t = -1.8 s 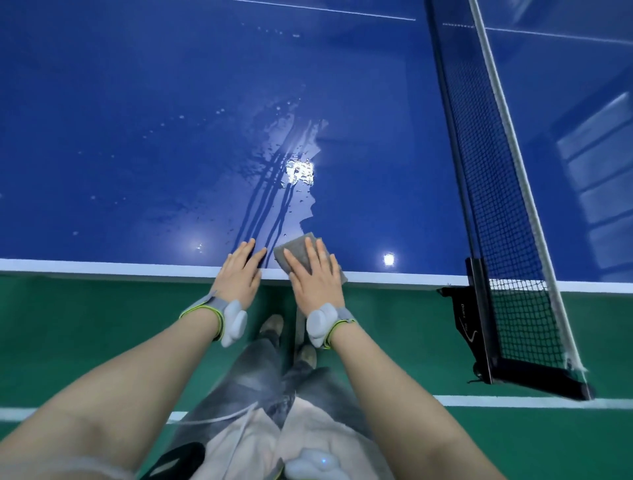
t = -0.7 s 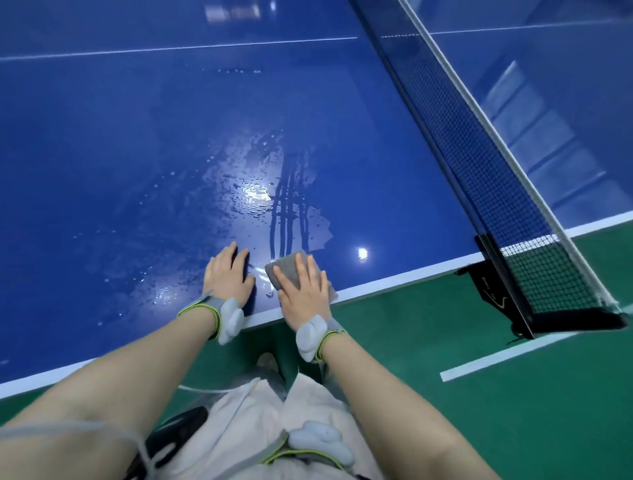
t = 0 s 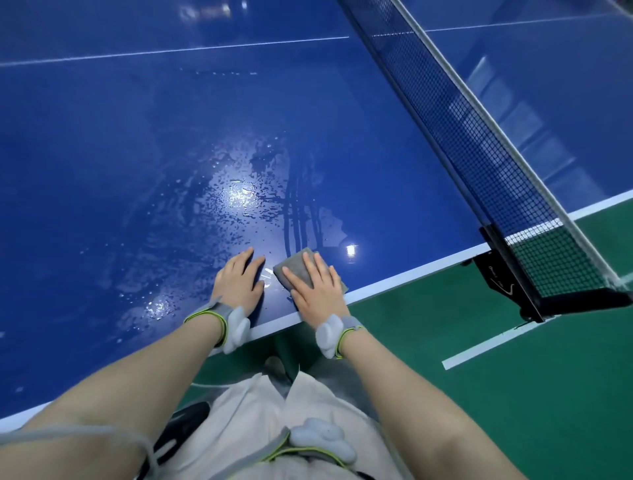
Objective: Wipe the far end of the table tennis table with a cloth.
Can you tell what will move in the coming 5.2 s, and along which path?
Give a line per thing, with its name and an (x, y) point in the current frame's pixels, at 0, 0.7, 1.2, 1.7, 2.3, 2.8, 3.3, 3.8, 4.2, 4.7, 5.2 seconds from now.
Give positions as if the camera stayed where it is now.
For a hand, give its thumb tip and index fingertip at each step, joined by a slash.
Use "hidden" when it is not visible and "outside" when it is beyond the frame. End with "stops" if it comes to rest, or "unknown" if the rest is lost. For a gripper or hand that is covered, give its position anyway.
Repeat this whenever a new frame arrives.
folded grey cloth: (306, 274) (328, 242) (326, 219) (306, 209) (301, 188) (294, 181) (296, 157) (285, 144) (302, 114) (304, 99) (289, 85)
left hand: (261, 275)/(259, 250) (256, 271)/(254, 248) (257, 240)/(246, 222) (255, 220)/(240, 210) (254, 206)/(240, 196) (254, 189)/(240, 181) (248, 171)/(240, 160) (249, 154)/(241, 140) (245, 146)/(238, 134) (240, 134)/(229, 120) (234, 121)/(226, 109)
right hand: (297, 295)/(291, 285) (311, 248)/(307, 231) (316, 228)/(306, 217) (304, 222)/(292, 218) (298, 201)/(287, 197) (287, 193)/(277, 186) (290, 167)/(281, 161) (278, 154)/(270, 148) (290, 119)/(286, 106) (293, 104)/(289, 92) (282, 92)/(276, 79)

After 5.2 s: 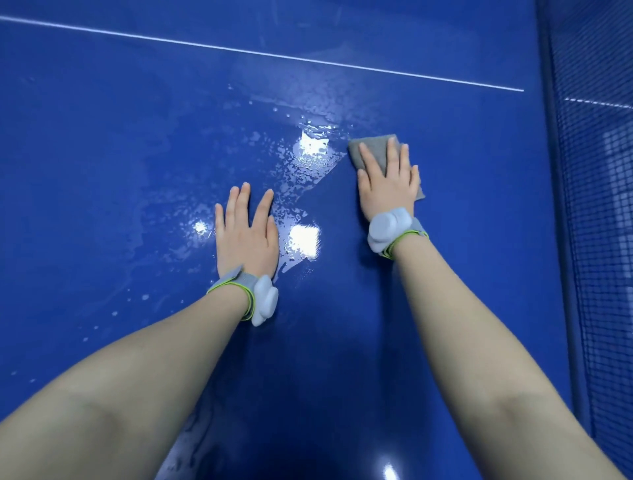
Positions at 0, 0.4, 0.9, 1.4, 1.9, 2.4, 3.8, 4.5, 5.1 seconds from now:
folded grey cloth: (382, 163) (361, 151) (370, 131) (349, 107) (288, 114) (283, 144) (288, 295) (308, 352) (258, 435)
left hand: (265, 215)/(264, 187) (264, 210)/(262, 183) (267, 209)/(264, 189) (265, 210)/(263, 189) (264, 210)/(262, 190) (253, 216)/(255, 199) (204, 360)/(208, 322) (172, 426)/(179, 384) (152, 468)/(160, 423)
right hand: (364, 171)/(365, 144) (356, 167)/(341, 138) (364, 140)/(359, 119) (346, 120)/(335, 95) (283, 131)/(263, 108) (274, 165)/(259, 137) (275, 317)/(268, 284) (290, 366)/(291, 330) (236, 466)/(240, 408)

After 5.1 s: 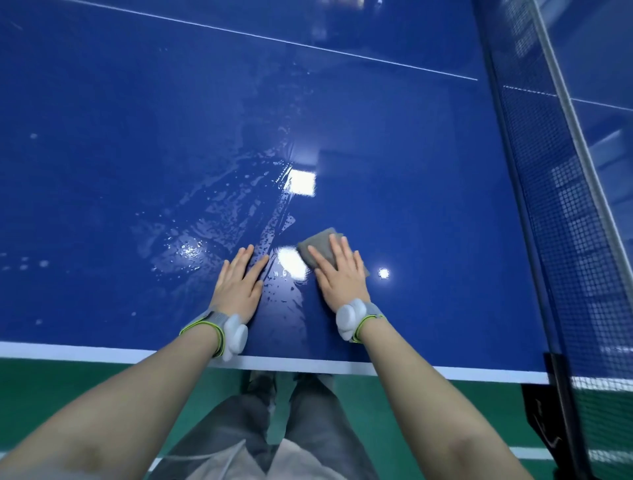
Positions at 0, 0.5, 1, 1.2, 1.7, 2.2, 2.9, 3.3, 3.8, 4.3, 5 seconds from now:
folded grey cloth: (328, 254) (292, 287) (293, 315) (285, 324) (271, 326) (278, 335) (225, 316) (222, 299) (229, 309) (245, 271) (265, 249)
left hand: (258, 273)/(263, 246) (251, 286)/(255, 259) (244, 300)/(249, 271) (241, 305)/(247, 276) (233, 328)/(234, 299) (271, 342)/(279, 300) (234, 323)/(244, 283) (232, 301)/(241, 265) (243, 312)/(250, 275) (259, 271)/(253, 237) (281, 251)/(277, 219)
right hand: (318, 267)/(312, 246) (283, 308)/(276, 291) (275, 329)/(280, 300) (274, 345)/(270, 319) (255, 351)/(249, 328) (277, 349)/(285, 305) (273, 361)/(290, 326) (270, 360)/(287, 328) (271, 344)/(286, 311) (287, 311)/(293, 280) (295, 279)/(302, 263)

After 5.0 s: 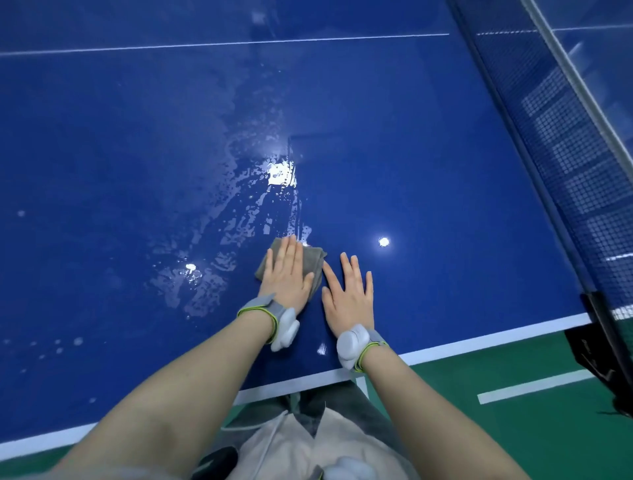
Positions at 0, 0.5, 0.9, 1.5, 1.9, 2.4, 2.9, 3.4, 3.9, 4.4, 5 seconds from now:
folded grey cloth: (292, 267) (266, 226) (267, 216) (290, 201) (242, 180) (250, 154) (271, 143) (274, 127) (274, 106) (265, 87) (228, 85)
left hand: (308, 265)/(294, 234) (279, 222)/(261, 198) (277, 210)/(260, 188) (300, 209)/(291, 183) (251, 186)/(240, 165) (258, 160)/(251, 138) (276, 150)/(276, 127) (280, 135)/(281, 112) (280, 111)/(281, 91) (272, 93)/(269, 73) (239, 90)/(230, 70)
right hand: (329, 288)/(329, 270) (325, 270)/(322, 248) (320, 261)/(320, 239) (316, 247)/(314, 230) (306, 216)/(306, 193) (298, 180)/(310, 159) (299, 170)/(310, 146) (293, 144)/(305, 121) (287, 135)/(300, 113) (281, 117)/(292, 95) (281, 117)/(288, 95)

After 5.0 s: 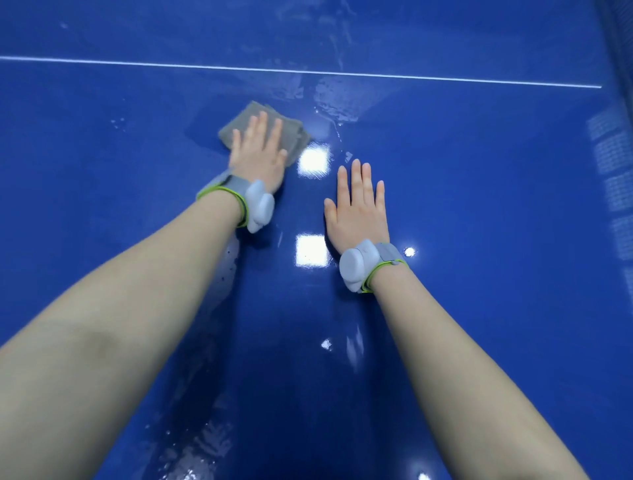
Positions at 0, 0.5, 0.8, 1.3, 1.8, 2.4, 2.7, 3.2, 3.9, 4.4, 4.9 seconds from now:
folded grey cloth: (264, 136) (229, 184) (228, 222) (239, 288) (199, 336) (175, 405) (153, 433) outside outside outside outside
left hand: (278, 146)/(270, 113) (245, 194)/(233, 160) (240, 233)/(234, 198) (256, 304)/(251, 263) (216, 348)/(203, 307) (191, 418)/(178, 373) (166, 449)/(162, 401) outside/(213, 470) outside outside outside
right hand: (332, 198)/(348, 164) (289, 250)/(305, 211) (277, 286)/(291, 244) (270, 333)/(287, 286) (275, 378)/(290, 330) (270, 447)/(289, 393) outside/(280, 424) outside/(270, 469) outside outside outside

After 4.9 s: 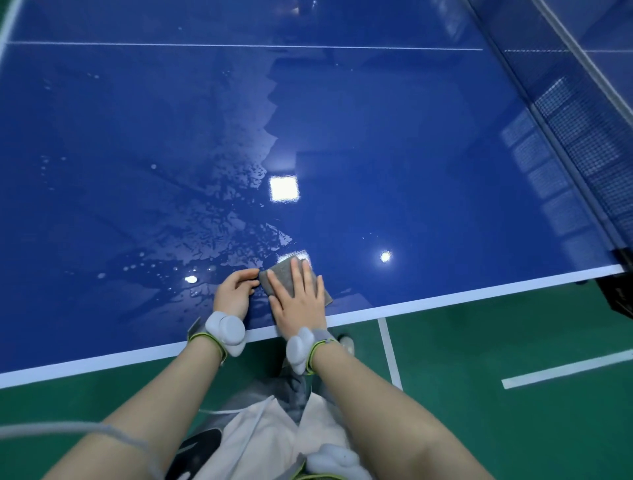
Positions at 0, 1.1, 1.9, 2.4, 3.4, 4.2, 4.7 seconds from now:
folded grey cloth: (293, 282) (346, 298) (284, 311) (295, 294) (233, 286) (284, 234) (261, 223)
left hand: (246, 284)/(257, 272) (239, 325)/(250, 312) (230, 328)/(242, 320) (182, 293)/(195, 288) (172, 284)/(187, 277) (170, 260)/(183, 254) (177, 249)/(188, 242)
right hand: (275, 299)/(274, 284) (331, 307)/(324, 281) (268, 330)/(264, 315) (275, 306)/(276, 293) (219, 305)/(221, 302) (269, 239)/(268, 219) (248, 234)/(242, 224)

